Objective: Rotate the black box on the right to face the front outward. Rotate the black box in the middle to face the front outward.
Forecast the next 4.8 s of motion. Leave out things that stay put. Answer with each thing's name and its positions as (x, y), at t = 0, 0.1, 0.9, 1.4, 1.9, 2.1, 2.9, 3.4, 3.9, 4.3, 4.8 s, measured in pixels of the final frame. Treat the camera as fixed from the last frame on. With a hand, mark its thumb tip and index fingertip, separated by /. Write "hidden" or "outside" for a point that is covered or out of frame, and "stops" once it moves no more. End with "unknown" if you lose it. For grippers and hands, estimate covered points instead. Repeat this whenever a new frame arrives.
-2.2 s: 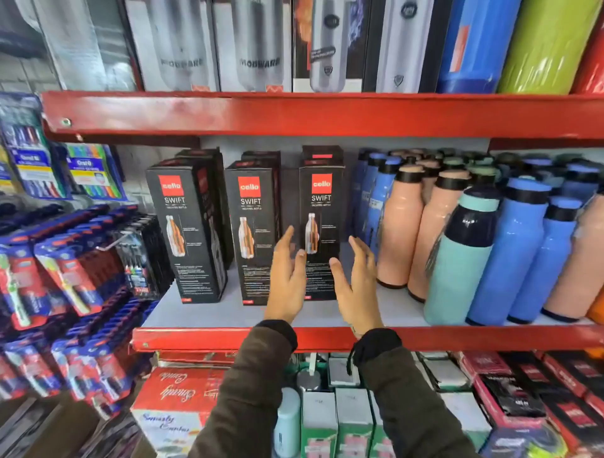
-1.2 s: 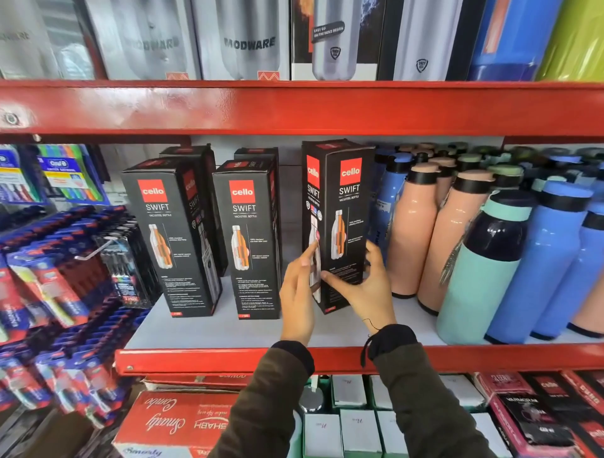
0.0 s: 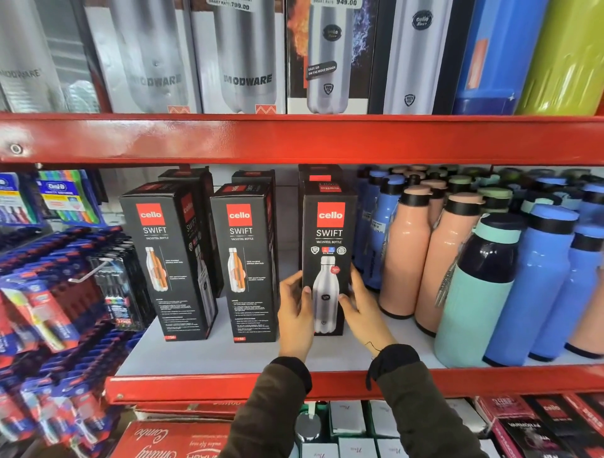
left hand: (306, 290)/(304, 275) (306, 288)/(304, 274) (304, 292)/(297, 277) (228, 307)/(227, 289) (213, 286)/(228, 275) (209, 282)/(229, 271) (214, 285)/(225, 273) (223, 296)/(225, 278) (227, 296)/(226, 279) (219, 306)/(215, 284) (144, 302)/(138, 285)
right hand: (337, 297)/(339, 257) (337, 297)/(340, 257) (348, 299)/(352, 286) (290, 313)/(295, 289) (259, 300)/(273, 279) (244, 298)/(267, 276) (235, 308)/(274, 262) (263, 303)/(267, 265) (266, 302)/(272, 273) (263, 307)/(268, 291) (191, 310)/(202, 286)

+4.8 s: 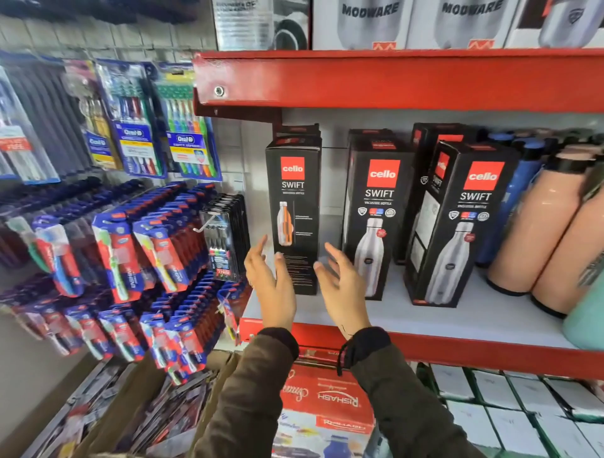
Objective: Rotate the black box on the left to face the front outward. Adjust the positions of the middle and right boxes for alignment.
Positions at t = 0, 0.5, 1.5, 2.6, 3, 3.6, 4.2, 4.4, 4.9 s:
black Cello Swift bottle box: (295, 216) (298, 217) (284, 211) (291, 225) (282, 236) stops
left hand: (277, 254)/(267, 238) (257, 245)/(276, 238) (265, 241)/(264, 226) (267, 259)/(269, 245) (261, 273)/(266, 262) (261, 293)/(254, 276) (359, 266)/(342, 242) (350, 246)/(337, 234) (351, 254)/(342, 243)
right hand: (316, 266)/(323, 244) (294, 269)/(317, 239) (297, 259)/(314, 220) (307, 262)/(313, 245) (304, 277)/(310, 260) (325, 286)/(323, 281) (392, 262)/(402, 247) (386, 248)/(396, 237) (389, 262)/(394, 249)

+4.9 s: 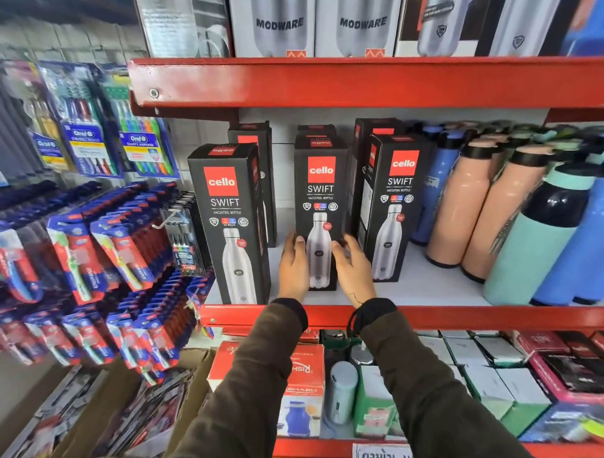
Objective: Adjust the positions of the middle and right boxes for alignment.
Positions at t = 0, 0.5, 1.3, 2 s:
black Cello Swift bottle box: (320, 214) (324, 228) (319, 228) (319, 228)
left hand: (299, 238)/(293, 230) (301, 257)/(295, 246) (352, 290)/(329, 272) (369, 242)/(360, 235)
right hand: (334, 243)/(339, 233) (339, 262)/(343, 249) (400, 274)/(398, 262) (404, 240)/(401, 233)

